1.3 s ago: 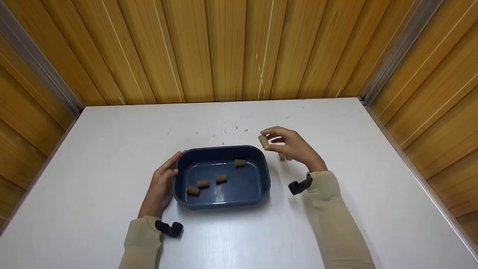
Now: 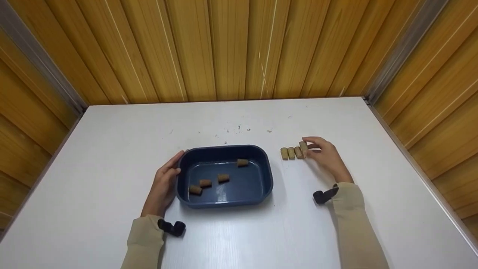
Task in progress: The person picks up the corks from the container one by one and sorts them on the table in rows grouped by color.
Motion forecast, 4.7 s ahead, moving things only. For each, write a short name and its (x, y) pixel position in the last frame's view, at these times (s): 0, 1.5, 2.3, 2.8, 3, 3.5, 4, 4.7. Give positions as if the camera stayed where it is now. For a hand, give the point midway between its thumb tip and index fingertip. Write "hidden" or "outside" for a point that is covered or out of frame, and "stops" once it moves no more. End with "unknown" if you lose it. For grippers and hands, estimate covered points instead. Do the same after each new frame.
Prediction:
dark brown cork: (242, 162) (242, 162) (242, 162) (242, 162) (242, 162) (241, 163) (239, 164) (232, 168)
right hand: (308, 148) (311, 149) (282, 145) (257, 150) (251, 154) (244, 162) (242, 167) (235, 172)

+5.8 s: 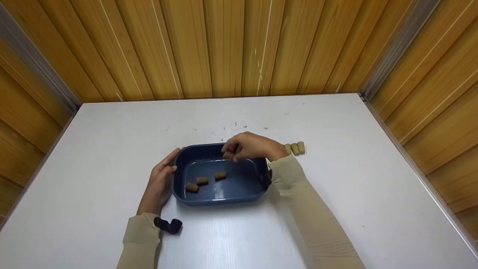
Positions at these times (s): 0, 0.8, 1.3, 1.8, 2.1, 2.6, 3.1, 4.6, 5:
dark brown cork: (229, 155) (252, 145) (267, 146) (280, 154) (283, 156) (284, 159) stops
right hand: (233, 159) (255, 148) (272, 149) (283, 157) (286, 160) (288, 163) (287, 165) (264, 145) (245, 150)

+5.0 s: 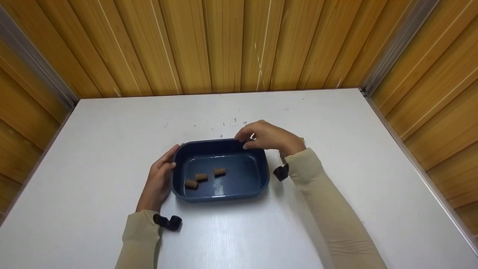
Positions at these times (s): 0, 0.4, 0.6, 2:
right hand: (245, 147) (233, 157) (225, 162) (223, 170)

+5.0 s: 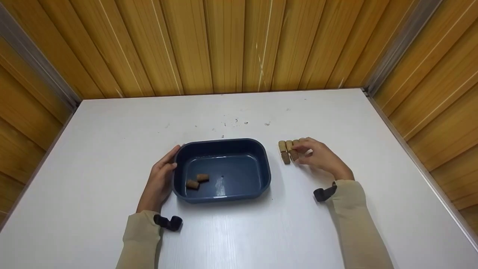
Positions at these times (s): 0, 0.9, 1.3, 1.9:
right hand: (299, 158) (299, 158) (294, 148) (262, 142)

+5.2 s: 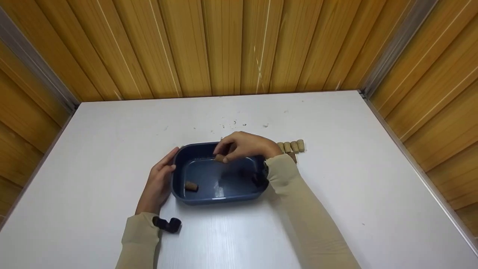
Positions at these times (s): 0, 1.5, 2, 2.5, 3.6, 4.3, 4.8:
dark brown cork: (221, 158) (287, 149) (298, 153) (300, 156) stops
right hand: (224, 161) (290, 153) (302, 156) (304, 159) (301, 154) (277, 147) (249, 149)

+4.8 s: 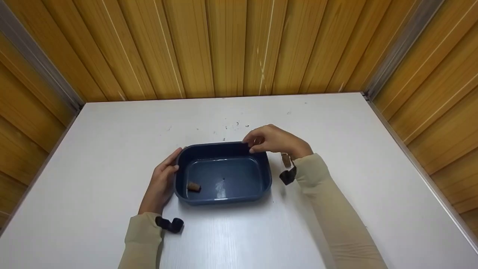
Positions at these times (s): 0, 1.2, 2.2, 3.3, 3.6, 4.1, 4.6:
dark brown cork: (194, 187) (194, 187) (196, 187) (210, 174) (222, 160) (247, 148) (278, 143)
right hand: (252, 150) (202, 179) (199, 190) (212, 176) (223, 164) (249, 151) (281, 148)

